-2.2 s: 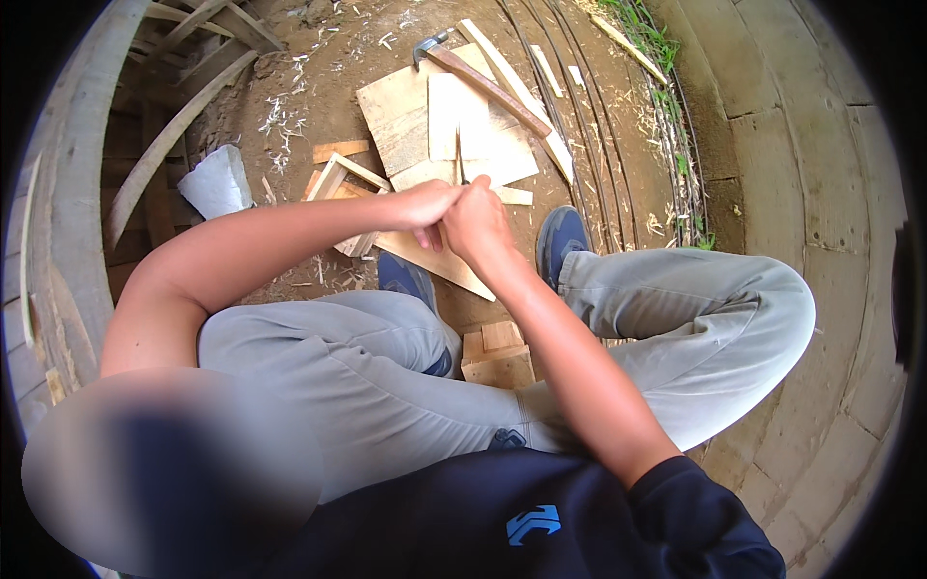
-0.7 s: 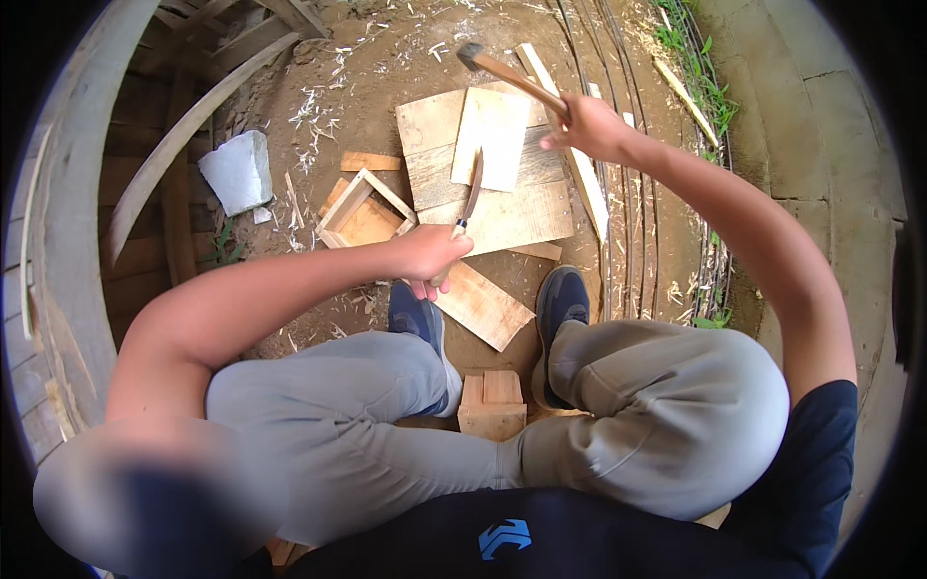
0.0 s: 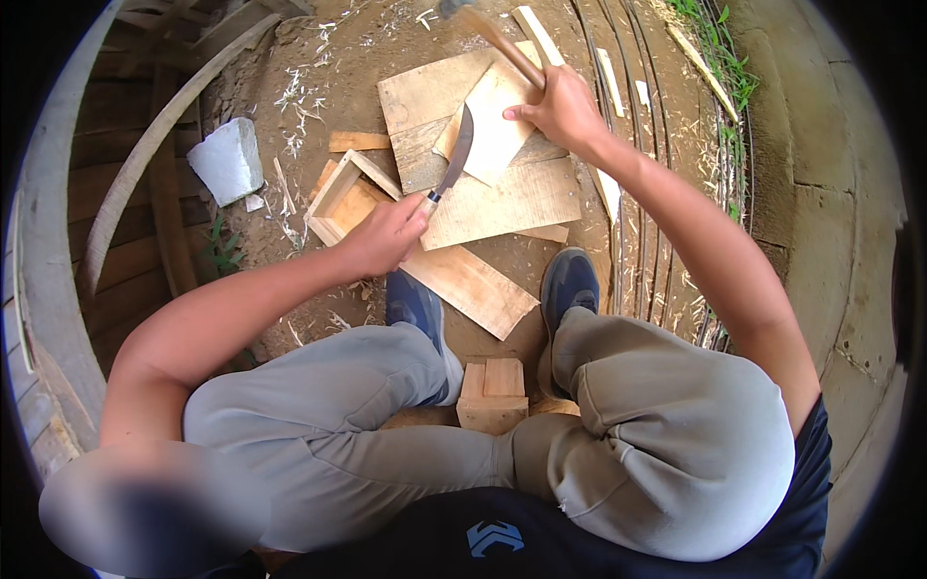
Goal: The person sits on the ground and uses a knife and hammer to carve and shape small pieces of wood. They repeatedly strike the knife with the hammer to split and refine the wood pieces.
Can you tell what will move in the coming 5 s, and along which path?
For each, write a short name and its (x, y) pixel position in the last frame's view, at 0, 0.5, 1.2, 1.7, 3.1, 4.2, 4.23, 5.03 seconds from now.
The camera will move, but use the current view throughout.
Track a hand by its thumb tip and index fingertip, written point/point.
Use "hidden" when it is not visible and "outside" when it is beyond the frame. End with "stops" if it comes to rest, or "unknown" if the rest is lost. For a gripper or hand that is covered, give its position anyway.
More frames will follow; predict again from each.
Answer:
curved knife: (448, 179) (407, 95) (430, 79) (441, 97) (415, 131) (416, 133) (416, 134) (424, 132)
claw hammer with wooden handle: (510, 52) (575, 46) (574, 45) (597, 84) (593, 83) (592, 85) (592, 86) (549, 142)
small thin pale wood board: (490, 126) (495, 122) (503, 123) (513, 121) stops
left hand: (430, 213)/(427, 218) (394, 123)/(386, 124) (452, 139)/(433, 127) (427, 109)/(407, 125) (393, 145)/(387, 133) (395, 146)/(382, 137) stops
right hand: (510, 117)/(541, 100) (522, 96)/(568, 89) (530, 99)/(566, 91) (546, 110)/(581, 119) (547, 108)/(582, 121) (548, 106)/(583, 119) (549, 106)/(583, 119) (571, 185)/(586, 190)

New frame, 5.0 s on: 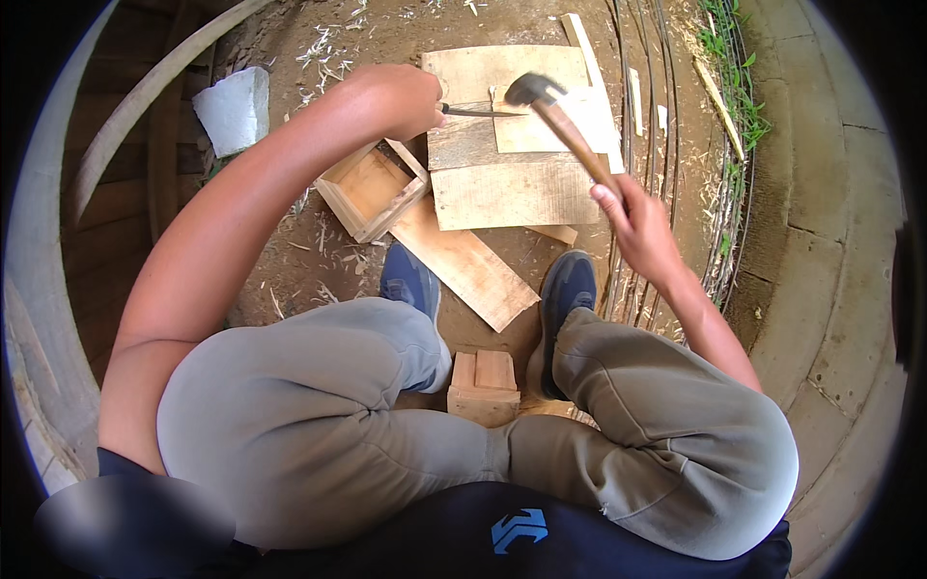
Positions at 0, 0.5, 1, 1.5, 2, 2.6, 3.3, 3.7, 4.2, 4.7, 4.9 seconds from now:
curved knife: (461, 111) (457, 114) (461, 114) (464, 115) (459, 117) (454, 119) (447, 118) (463, 113) (509, 87) (440, 111) (449, 109)
claw hammer with wooden handle: (577, 145) (580, 131) (570, 158) (571, 157) (571, 156) (573, 145) (587, 106) (590, 108) (578, 103) (614, 124) (613, 145)
left hand: (435, 120)/(419, 107) (432, 123)/(420, 108) (430, 125)/(418, 113) (430, 130)/(414, 123) (427, 133)/(408, 126) (427, 133)/(405, 125) (429, 132)/(408, 128) (439, 131)/(396, 123) (482, 85)/(442, 70) (419, 124)/(385, 114) (427, 125)/(389, 120)
right hand: (596, 189)/(605, 196) (596, 193)/(610, 197) (589, 202)/(606, 207) (588, 201)/(604, 206) (590, 198)/(607, 203) (590, 202)/(603, 203) (599, 145)/(612, 153) (597, 151)/(611, 160) (590, 148)/(601, 154) (618, 166)/(612, 179) (622, 192)/(618, 200)

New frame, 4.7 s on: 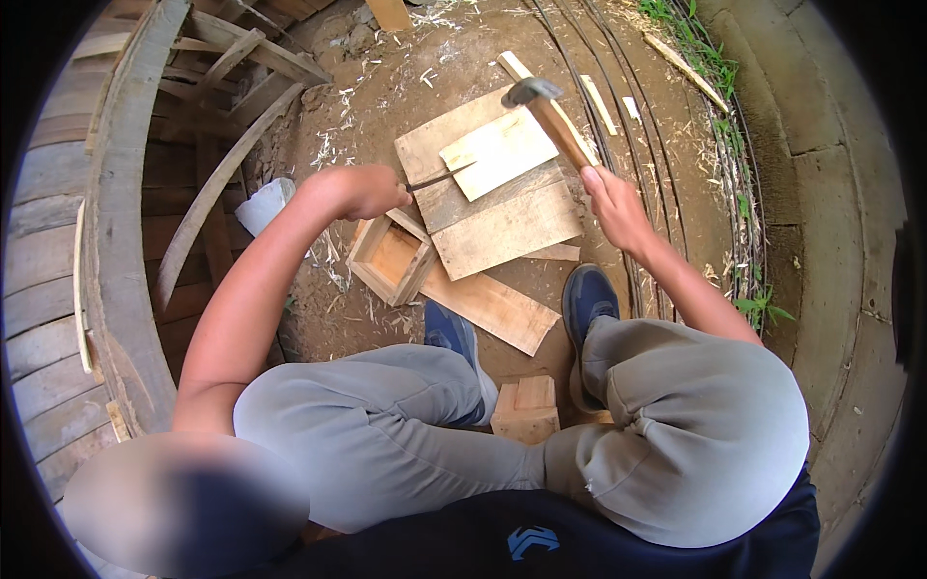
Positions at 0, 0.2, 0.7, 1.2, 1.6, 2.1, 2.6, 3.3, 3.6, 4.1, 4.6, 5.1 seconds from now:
curved knife: (422, 184) (427, 181) (428, 178) (419, 186) (419, 156) (441, 172) (438, 177) stops
claw hammer with wooden handle: (566, 139) (568, 159) (554, 158) (546, 153) (553, 152) (554, 149) (553, 150) (554, 151) (553, 151) (553, 151) (534, 169) (538, 175)
left hand: (406, 200)/(383, 198) (412, 199)/(386, 202) (415, 188)/(382, 197) (404, 194)/(373, 210) (408, 169)/(376, 174) (425, 187)/(400, 194) (423, 187)/(399, 195) (417, 190)/(389, 199) (417, 193)/(393, 200) stops
right hand: (581, 176)/(587, 189) (587, 198)/(594, 206) (579, 195)/(592, 203) (571, 184)/(595, 194) (575, 183)/(593, 192) (579, 182)/(594, 192) (578, 181)/(594, 192) (576, 182)/(595, 192) (576, 183)/(595, 192) (576, 187)/(593, 196) (565, 205)/(582, 208) (570, 207)/(585, 212)

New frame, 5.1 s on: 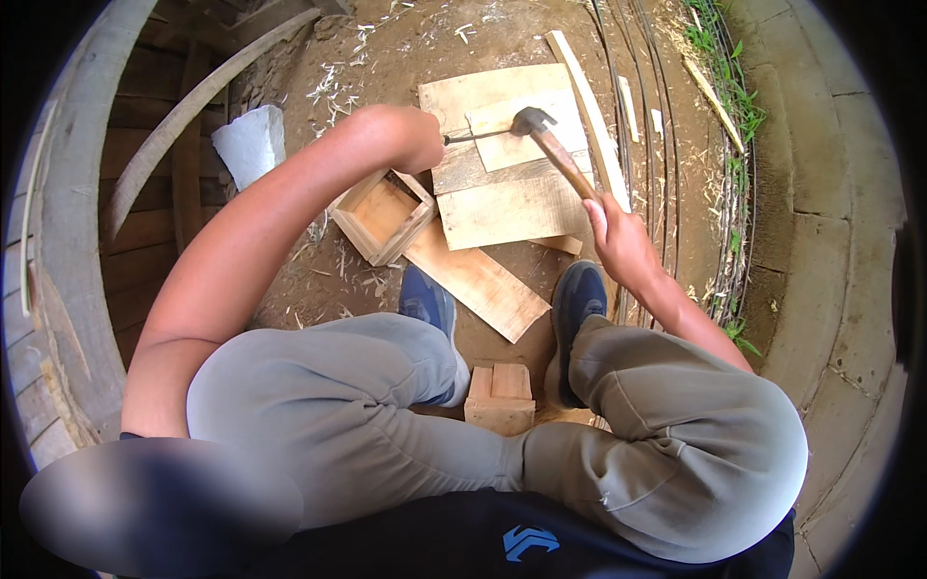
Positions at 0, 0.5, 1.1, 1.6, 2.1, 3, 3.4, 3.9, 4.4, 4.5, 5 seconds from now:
curved knife: (458, 139) (457, 141) (457, 140) (452, 141) (442, 143) (416, 131) (466, 139) stops
claw hammer with wooden handle: (563, 161) (585, 152) (564, 153) (554, 163) (576, 151) (569, 149) (593, 154) (593, 166) stops
left hand: (439, 151)/(407, 151) (440, 153)/(406, 155) (417, 155)/(392, 159) (433, 158)/(394, 155) (426, 160)/(400, 160) (395, 149)/(349, 163) (448, 154)/(413, 158) (453, 155)/(412, 168) (447, 157)/(406, 169) stops
right hand: (591, 201)/(601, 210) (592, 199)/(602, 206) (576, 194)/(591, 207) (582, 194)/(592, 207) (596, 185)/(602, 206) (589, 180)/(600, 204) (607, 184)/(598, 216) (610, 194)/(605, 228) stops

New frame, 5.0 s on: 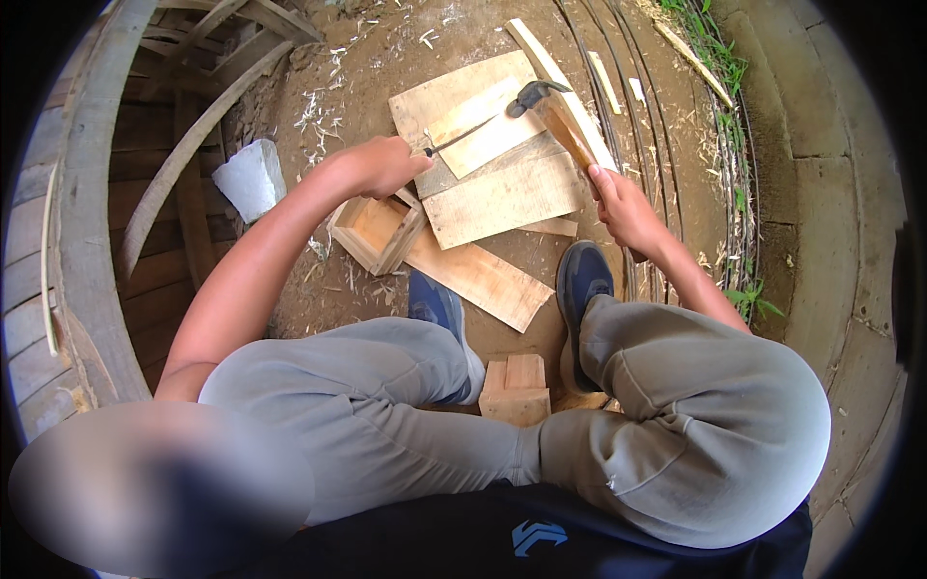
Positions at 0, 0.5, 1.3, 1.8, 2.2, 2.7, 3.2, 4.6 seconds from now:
curved knife: (442, 146) (441, 145) (435, 145) (457, 137) (451, 140) (459, 137) (451, 142) (401, 185)
claw hammer with wooden handle: (571, 142) (572, 141) (546, 123) (596, 110) (599, 117) (561, 136) (550, 152) (560, 135)
left hand: (427, 163)/(390, 175) (425, 162)/(386, 177) (417, 159)/(396, 176) (415, 155)/(411, 154) (408, 157)/(399, 174) (414, 148)/(401, 160) (438, 155)/(395, 171) (388, 206)/(367, 211)
right hand: (593, 167)/(595, 200) (595, 165)/(598, 199) (583, 166)/(595, 172) (602, 157)/(604, 171) (595, 168)/(597, 179) (588, 175)/(593, 179) (575, 178)/(588, 184) (580, 163)/(592, 175)

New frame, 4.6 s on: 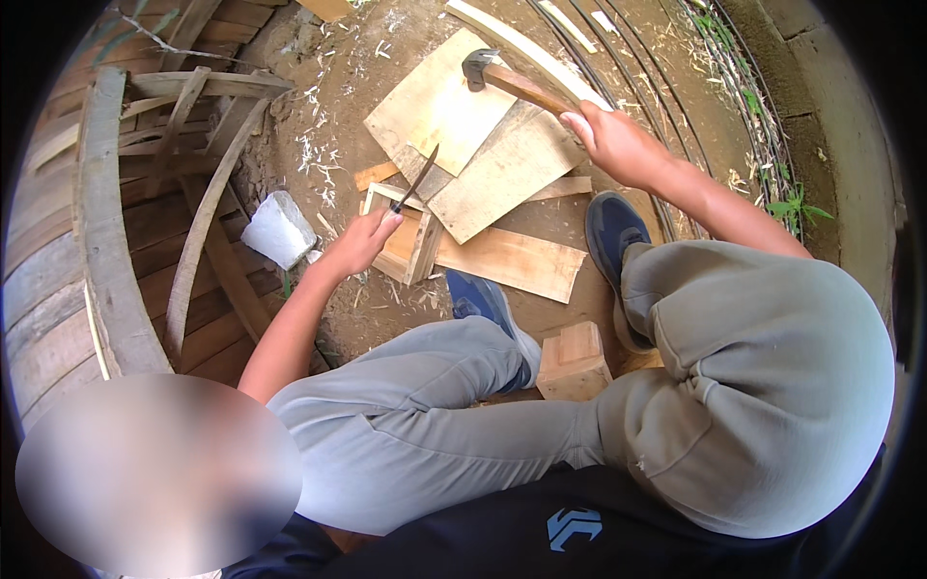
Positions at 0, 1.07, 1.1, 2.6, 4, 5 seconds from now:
curved knife: (407, 194) (443, 137) (444, 136) (403, 120) stops
claw hammer with wooden handle: (536, 96) (575, 89) (574, 88) (831, 220) (842, 336) (810, 301)
left hand: (400, 217)/(385, 227) (437, 157)/(414, 176) (437, 157)/(414, 176) (396, 142)/(376, 151) stops
right hand: (564, 117)/(585, 124) (596, 103)/(610, 137) (596, 103)/(611, 138) (852, 267)/(840, 265) (837, 371)/(817, 392) (812, 344)/(797, 352)

